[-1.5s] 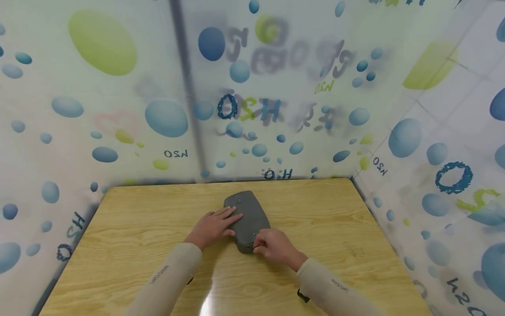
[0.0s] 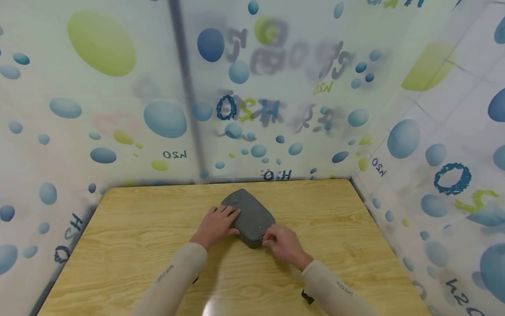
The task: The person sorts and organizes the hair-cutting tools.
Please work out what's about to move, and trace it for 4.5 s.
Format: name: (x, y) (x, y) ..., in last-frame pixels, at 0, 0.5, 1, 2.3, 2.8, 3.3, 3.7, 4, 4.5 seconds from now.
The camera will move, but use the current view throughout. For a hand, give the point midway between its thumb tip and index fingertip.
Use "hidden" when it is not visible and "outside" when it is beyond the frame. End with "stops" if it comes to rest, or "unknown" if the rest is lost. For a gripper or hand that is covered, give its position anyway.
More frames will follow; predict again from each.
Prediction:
gray zippered case: (249, 217) (243, 218) (243, 218) (243, 218) (243, 218) (242, 218) (242, 218) (242, 219) (242, 224)
left hand: (235, 222) (232, 228) (232, 229) (233, 229) (233, 229) (230, 228) (225, 227) (222, 233) (216, 230)
right hand: (260, 243) (269, 233) (265, 240) (257, 240) (266, 225) (263, 206) (259, 206) (260, 209) (259, 218)

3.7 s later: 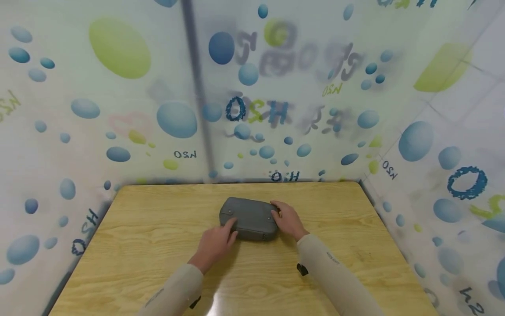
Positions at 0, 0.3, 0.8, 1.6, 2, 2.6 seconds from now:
gray zippered case: (249, 218) (249, 219) (249, 224) (245, 228) stops
left hand: (232, 227) (229, 232) (224, 229) (229, 217) (236, 222) (243, 226)
right hand: (267, 206) (267, 210) (266, 218) (257, 240) (265, 235) (273, 228)

